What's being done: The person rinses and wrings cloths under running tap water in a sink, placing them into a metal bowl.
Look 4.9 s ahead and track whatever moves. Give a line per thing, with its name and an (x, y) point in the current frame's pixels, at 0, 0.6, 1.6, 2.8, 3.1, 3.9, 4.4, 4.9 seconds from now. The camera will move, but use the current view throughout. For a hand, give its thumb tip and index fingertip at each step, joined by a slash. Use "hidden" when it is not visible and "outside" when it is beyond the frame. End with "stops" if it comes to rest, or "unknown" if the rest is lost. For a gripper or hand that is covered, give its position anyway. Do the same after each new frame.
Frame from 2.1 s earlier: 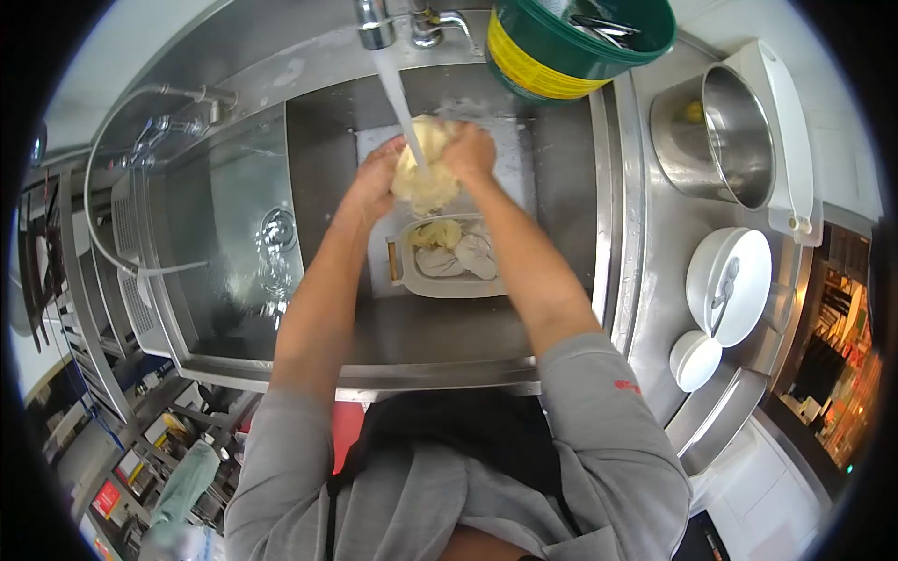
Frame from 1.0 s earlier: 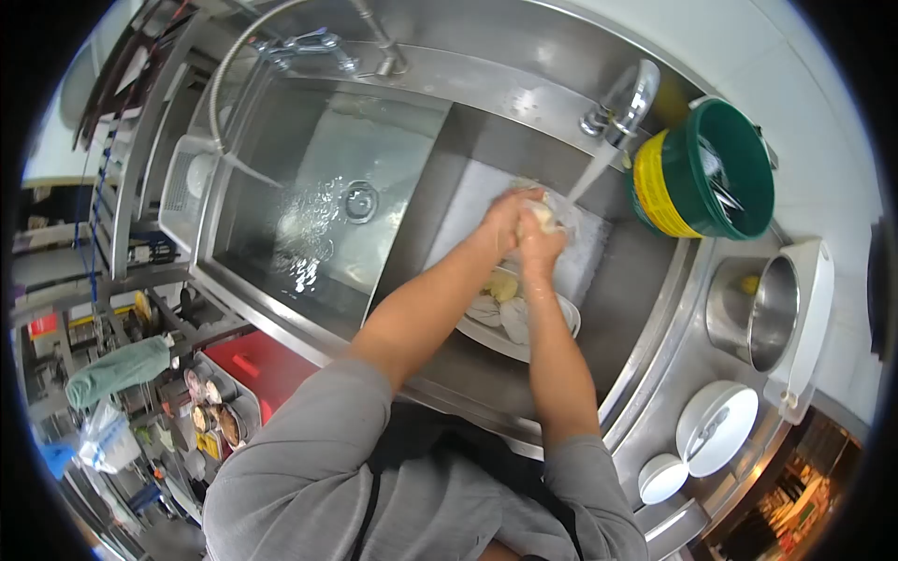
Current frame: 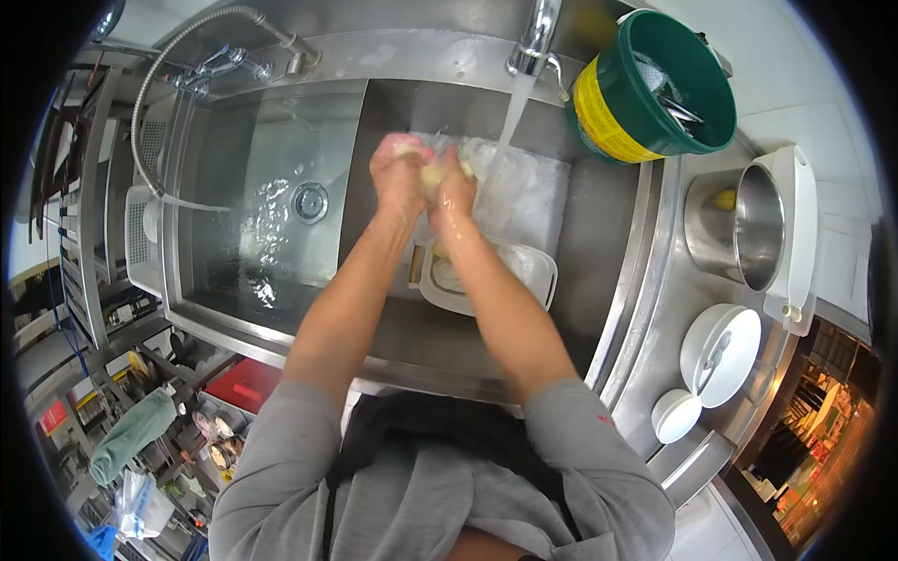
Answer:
yellow cloth: (432, 175) (438, 235) (487, 286) stops
white cloth: hidden hidden (478, 214) (442, 153) (470, 173) (427, 192) (458, 171) (465, 173)
left hand: (416, 157)/(418, 143) (445, 261)/(445, 256) (445, 232)/(452, 220) (411, 126)/(424, 120) (480, 163)/(482, 165) (454, 173)/(466, 168) (456, 186)/(455, 163) (458, 174)/(465, 161)
right hand: (448, 148)/(438, 154) (386, 217)/(402, 208) (463, 217)/(469, 197) (493, 170)/(489, 159) (466, 147)/(477, 143) (428, 198)/(438, 184) (450, 186)/(467, 166) (466, 155)/(481, 145)

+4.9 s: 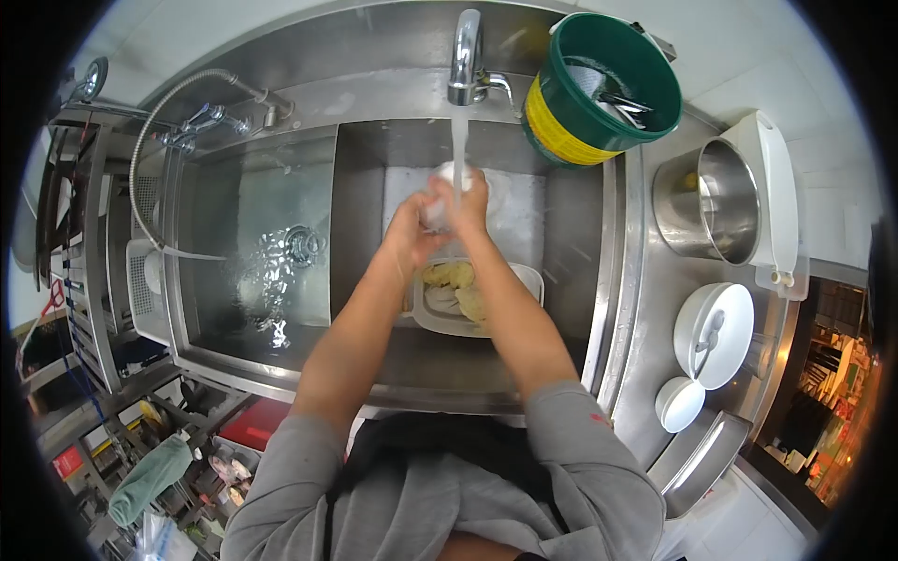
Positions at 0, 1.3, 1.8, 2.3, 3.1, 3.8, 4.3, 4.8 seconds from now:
white cloth: (441, 201) (439, 291) stops
large cream cloth: (459, 195) (459, 195) (444, 236) (398, 200) (434, 210) (422, 224) (463, 198) (409, 194)
left hand: (429, 203)/(436, 190) (436, 332)/(450, 324) (445, 230)/(447, 214) (368, 170)/(390, 167) (425, 224)/(422, 219) (427, 201)/(439, 204) (436, 221)/(435, 206) (410, 223)/(404, 187)
right hand: (435, 184)/(448, 172) (455, 257)/(466, 246) (442, 222)/(442, 217) (452, 203)/(452, 191) (444, 194)/(438, 185) (428, 202)/(434, 200) (470, 205)/(476, 198) (392, 199)/(403, 183)

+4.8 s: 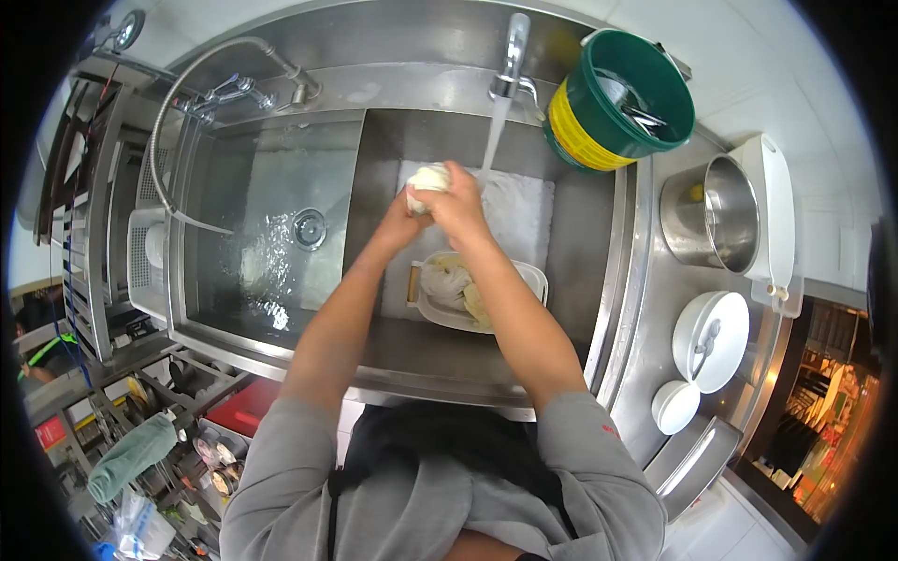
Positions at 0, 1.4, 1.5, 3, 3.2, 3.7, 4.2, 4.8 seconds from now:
large cream cloth: (428, 184) (431, 264) (438, 268) (452, 269) stops
small pale yellow cloth: (406, 219) (406, 219) (406, 219) (466, 212) (468, 210) (483, 188) (473, 205) (468, 210)
left hand: (429, 211)/(425, 177) (457, 306)/(460, 300) (461, 312)/(463, 308) (454, 186)/(455, 182) (466, 179)/(468, 170) (481, 197)/(482, 182) (457, 183)/(470, 182) (457, 151)/(461, 171)
right hand: (418, 184)/(429, 170) (412, 254)/(415, 251) (444, 261)/(452, 248) (493, 207)/(502, 197) (461, 215)/(461, 195) (505, 177)/(496, 183) (482, 191)/(479, 195) (465, 173)/(454, 187)

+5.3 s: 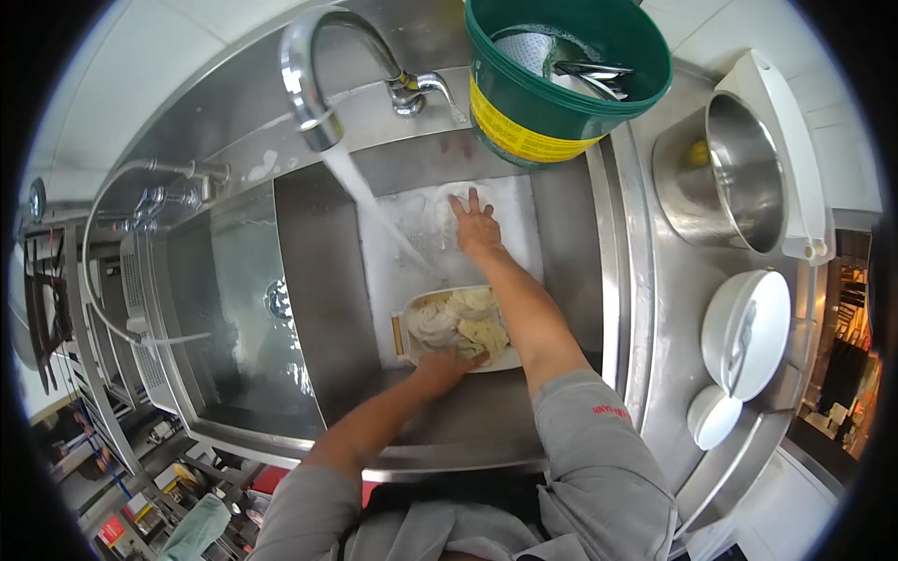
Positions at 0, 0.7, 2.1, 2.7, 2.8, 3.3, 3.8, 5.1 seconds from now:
white cloth: (452, 210) (416, 247) (393, 238) (376, 234) (369, 229) (383, 286) (436, 299) (418, 262)
white plastic tub with wooden handle: (457, 328) (457, 328) (457, 328) (457, 328) (457, 328) (457, 328) (451, 290) (437, 270)
left hand: (459, 373)/(484, 354) (407, 257)/(413, 243) (364, 216)/(378, 215) (353, 222)/(350, 217) (349, 233)/(347, 226) (392, 313)/(399, 312) (419, 332)/(425, 321) (329, 334)/(329, 319)
right hand: (461, 235)/(465, 218) (421, 260)/(417, 242) (393, 216)/(396, 220) (365, 214)/(365, 222) (374, 208)/(365, 218) (360, 262)/(358, 265) (433, 299)/(427, 262) (453, 272)/(447, 251)

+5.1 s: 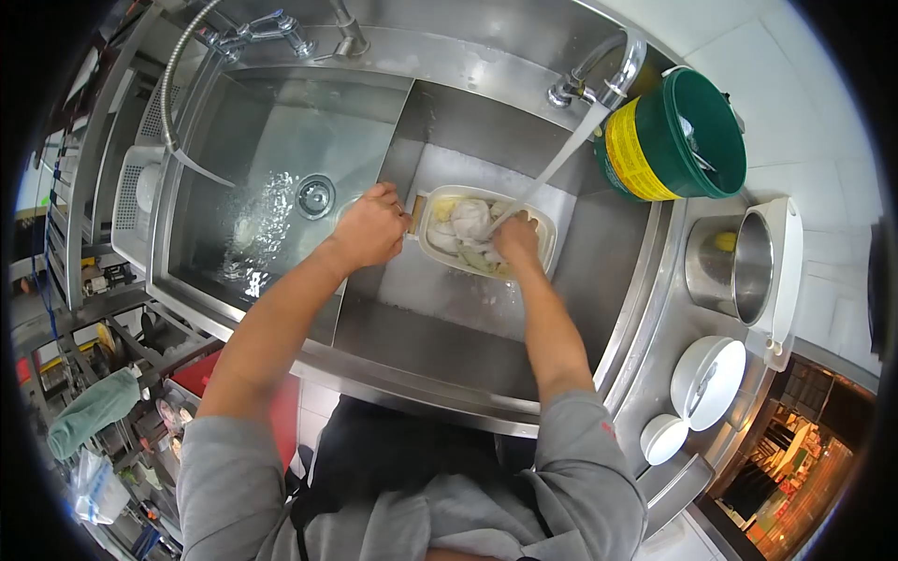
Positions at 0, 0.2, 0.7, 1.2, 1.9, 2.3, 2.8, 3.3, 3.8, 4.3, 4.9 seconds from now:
white cloth: (471, 219) (445, 231) (486, 242) stops
stainless steel pot: (730, 265) (730, 265) (730, 265) (730, 265) (730, 265) (730, 265) (730, 265) (726, 265) (688, 308) (583, 317) (306, 152)
left hand: (393, 237)/(399, 224) (397, 239)/(398, 222) (398, 237)/(396, 229) (400, 235)/(392, 227) (389, 240)/(384, 238) (395, 239)/(392, 236) (395, 236)/(393, 230) (396, 237)/(394, 232) (396, 236)/(392, 232) (396, 240)/(397, 224) (285, 334)/(273, 313)
right hand: (499, 240)/(500, 222) (465, 230)/(466, 216) (519, 275)/(520, 263) (545, 384)/(550, 381) (549, 377)/(552, 371) (549, 375)/(550, 373) (562, 380)/(568, 368) (712, 306)/(730, 318) (658, 401)/(667, 403) (616, 442)/(585, 384) (271, 213)/(274, 199)

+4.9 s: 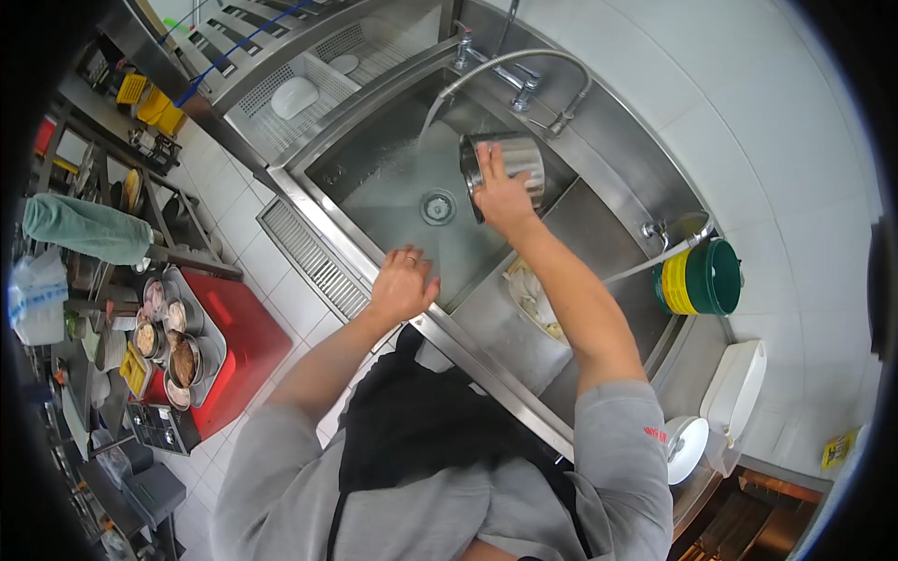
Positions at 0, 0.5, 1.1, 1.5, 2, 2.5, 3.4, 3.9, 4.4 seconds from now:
stainless steel pot: (502, 175) (462, 186) (588, 302) (607, 362) (603, 368) (650, 364) (471, 188) (494, 204) (566, 232)
left hand: (436, 283)/(431, 263) (432, 281)/(427, 261) (524, 264)/(531, 260) (565, 322)/(579, 300) (543, 313)/(552, 309) (564, 322)/(583, 309) (485, 237)/(483, 216) (491, 235)/(479, 210) (539, 276)/(553, 255)
right hand: (486, 197)/(489, 190) (461, 215)/(482, 205) (588, 344)/(610, 344) (603, 379)/(624, 376) (605, 378)/(625, 379) (622, 361)/(639, 345) (555, 367)/(572, 349) (556, 342)/(558, 335) (580, 281)/(568, 275)

